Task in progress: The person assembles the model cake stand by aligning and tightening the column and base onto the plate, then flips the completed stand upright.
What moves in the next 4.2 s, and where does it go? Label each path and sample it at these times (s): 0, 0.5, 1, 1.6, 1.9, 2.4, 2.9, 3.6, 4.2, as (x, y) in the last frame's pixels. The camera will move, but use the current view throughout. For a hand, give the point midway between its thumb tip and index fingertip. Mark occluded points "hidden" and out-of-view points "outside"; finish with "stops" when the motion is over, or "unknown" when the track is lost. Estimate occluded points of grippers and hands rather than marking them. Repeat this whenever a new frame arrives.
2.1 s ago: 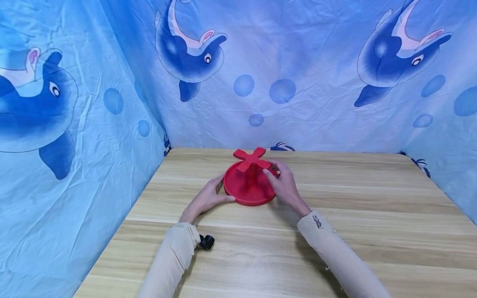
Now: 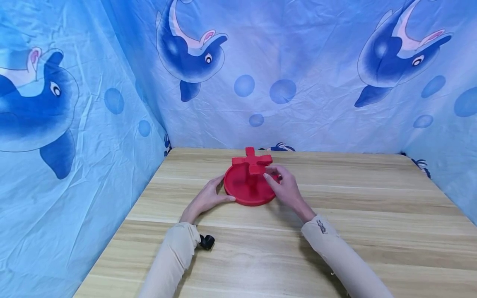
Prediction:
right hand: (262, 172) (264, 166) (261, 168) (269, 162) (265, 159) (266, 163) (263, 167) stops

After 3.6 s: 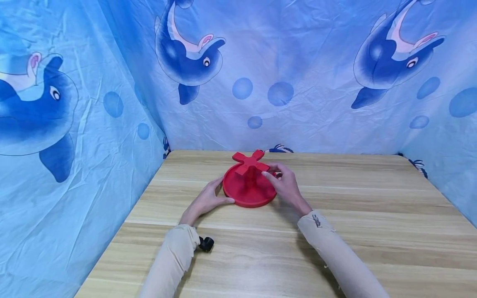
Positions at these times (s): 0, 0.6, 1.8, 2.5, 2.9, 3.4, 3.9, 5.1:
red round cake stand plate: (250, 186) (250, 185) (250, 185) (251, 185) (252, 185) (256, 179) (262, 169) (268, 179)
red cross-shaped base with column: (250, 162) (250, 161) (250, 161) (250, 161) (251, 160) (257, 150) (261, 143) hidden
left hand: (228, 187) (227, 188) (226, 187) (225, 186) (226, 185) (227, 176) (234, 167) (235, 170)
right hand: (261, 170) (261, 170) (269, 180) (269, 187) (268, 186) (277, 178) (285, 163) (291, 165)

